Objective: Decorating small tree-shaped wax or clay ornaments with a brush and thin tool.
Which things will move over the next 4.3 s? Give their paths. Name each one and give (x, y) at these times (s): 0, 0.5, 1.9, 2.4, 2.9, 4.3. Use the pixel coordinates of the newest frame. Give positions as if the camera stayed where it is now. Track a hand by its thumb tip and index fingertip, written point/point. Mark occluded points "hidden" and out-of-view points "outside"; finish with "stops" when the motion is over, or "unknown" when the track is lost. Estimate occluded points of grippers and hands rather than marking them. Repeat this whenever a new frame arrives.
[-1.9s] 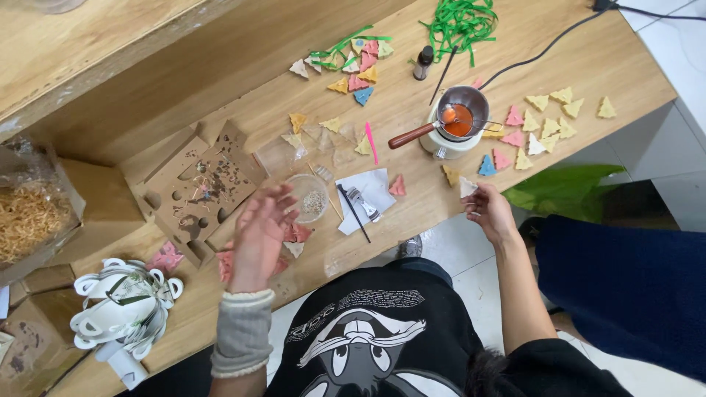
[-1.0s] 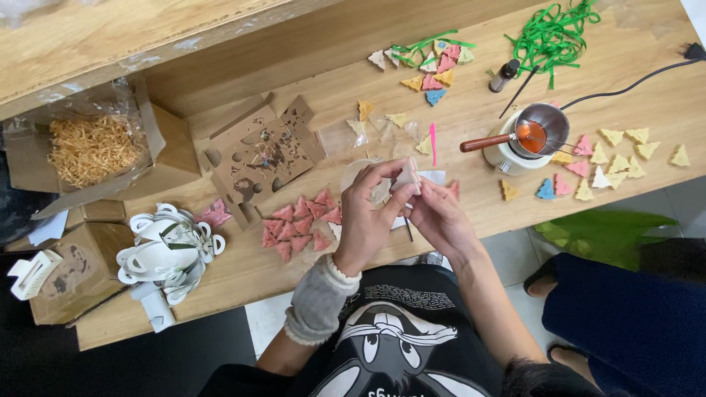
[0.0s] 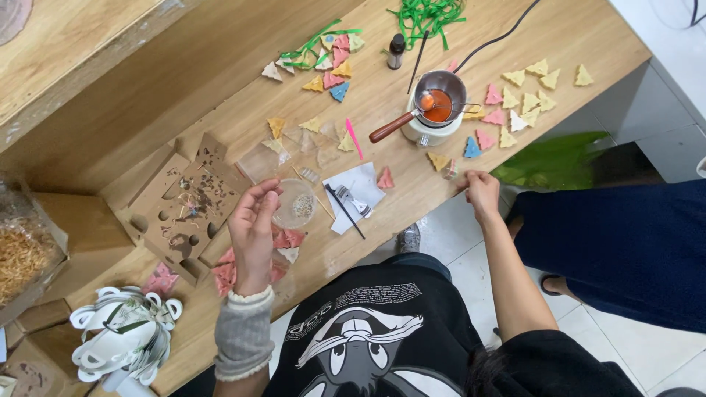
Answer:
white tree ornament: (452, 170) (457, 167) (394, 203) stops
clear plastic cup: (295, 203) (295, 203) (295, 203) (295, 203) (283, 199) (350, 86)
left hand: (272, 195)/(276, 183) (243, 218)/(247, 207) (199, 281)/(202, 273) (252, 223)/(261, 206) (288, 204)/(287, 187) (223, 277)/(222, 255)
right hand: (469, 172)/(463, 174) (461, 168)/(470, 171) (336, 160)/(339, 142) (300, 200)/(295, 171) (320, 190)/(319, 170) (350, 100)/(355, 42)

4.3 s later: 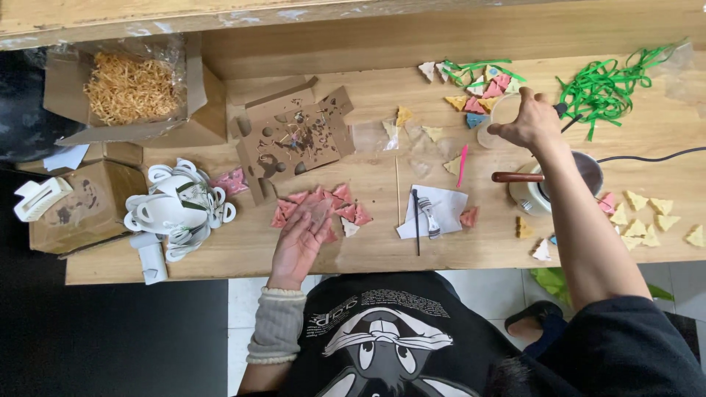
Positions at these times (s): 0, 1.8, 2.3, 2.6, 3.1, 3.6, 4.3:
clear plastic cup: (505, 121) (488, 142) stops
pink tree ornament: (279, 219) (279, 219) (279, 219) (279, 219) (279, 219) (237, 259) (247, 262)
left hand: (306, 216)/(313, 197) (319, 170)/(323, 167) (308, 182)/(312, 176) (250, 209)/(254, 201) (253, 250)/(247, 242) (274, 231)/(257, 226) (250, 235)/(252, 232)

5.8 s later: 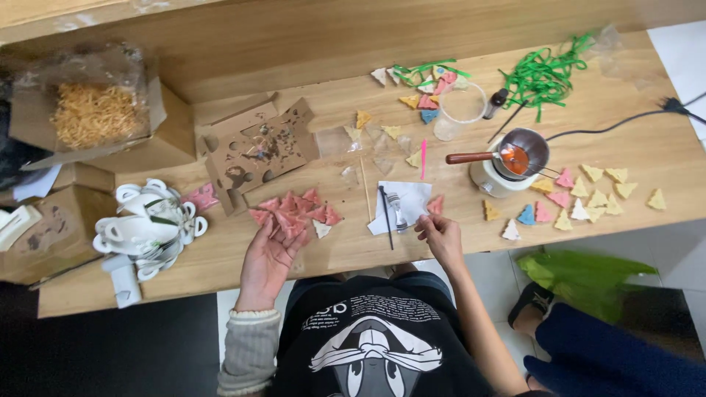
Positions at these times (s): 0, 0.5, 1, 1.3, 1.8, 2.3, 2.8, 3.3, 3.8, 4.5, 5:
thin wooden skewer: (365, 190) (365, 190) (357, 157) (362, 174) (415, 160) (376, 246) (359, 254) (385, 250) (356, 249) (359, 236) (350, 239)
pink tree ornament: (288, 224) (253, 234) (266, 222) (288, 216) (320, 203) (322, 206) (322, 215) (322, 224) (302, 240) (300, 240) (280, 239)
left hand: (266, 222)/(277, 215) (235, 238)/(250, 228) (255, 231)/(265, 212) (284, 223)/(291, 198) (321, 206)/(330, 180) (334, 209)/(341, 187) (341, 219)/(349, 187) (333, 214)/(350, 177) (336, 213)/(360, 187) (341, 213)/(358, 186) (334, 212)/(346, 181)
right hand: (420, 219)/(417, 225) (406, 222)/(405, 223) (368, 186)/(369, 182) (372, 192)/(378, 178) (413, 182)/(408, 167) (392, 258)/(403, 235) (369, 269)/(389, 239) (401, 260)/(420, 230) (364, 267)/(384, 229) (359, 251)/(380, 219) (360, 244)/(376, 219)

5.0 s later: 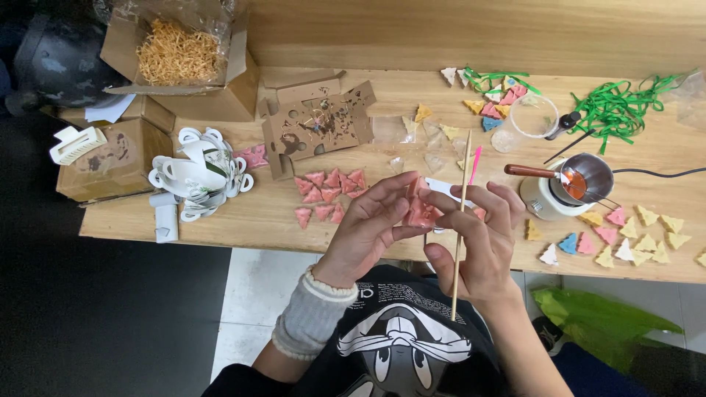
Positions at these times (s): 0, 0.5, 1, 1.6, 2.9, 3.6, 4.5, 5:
thin wooden skewer: (461, 226) (516, 192) (483, 201) (485, 207) (518, 229) (500, 235) (493, 247) (487, 243)
pink tree ornament: (420, 207) (277, 208) (278, 206) (285, 204) stops
pink tree ornament: (323, 211) (323, 211) (323, 211) (323, 207) (423, 192) (419, 192) stops
left hand: (399, 202)/(414, 174) (276, 213)/(272, 197) (286, 207)/(279, 197) (326, 219)/(323, 202) (455, 199)/(436, 160) (446, 200)/(428, 166) (440, 202)/(426, 166) (441, 200)/(423, 164)
right hand: (429, 238)/(447, 217) (515, 178)/(491, 170) (474, 183)/(456, 183) (476, 192)/(459, 192) (454, 190)/(459, 188) (447, 191)/(451, 190) (434, 200)/(437, 195) (440, 194)/(444, 194)

